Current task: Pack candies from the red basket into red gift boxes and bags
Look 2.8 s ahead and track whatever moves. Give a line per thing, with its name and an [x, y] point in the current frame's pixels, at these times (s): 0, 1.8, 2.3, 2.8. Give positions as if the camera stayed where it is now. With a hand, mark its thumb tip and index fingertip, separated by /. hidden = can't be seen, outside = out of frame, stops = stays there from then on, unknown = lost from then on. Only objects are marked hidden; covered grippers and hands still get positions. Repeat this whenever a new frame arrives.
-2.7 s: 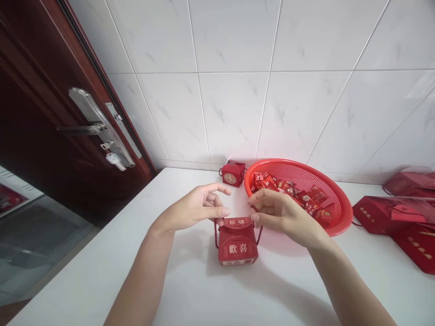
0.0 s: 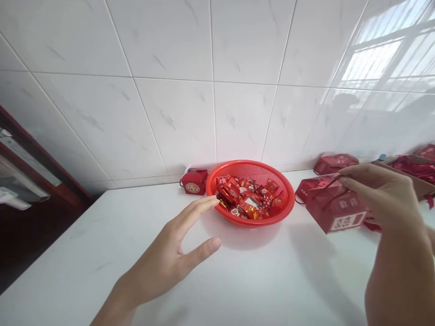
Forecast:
red gift box with gold characters and cord handle: [336, 207] [351, 210] stops
small red gift box with round gold emblem: [195, 182] [195, 182] [196, 182] [171, 222]
left hand: [216, 240]/[218, 202] [190, 194]/[190, 187] [189, 177]/[189, 173] [168, 194]/[163, 189]

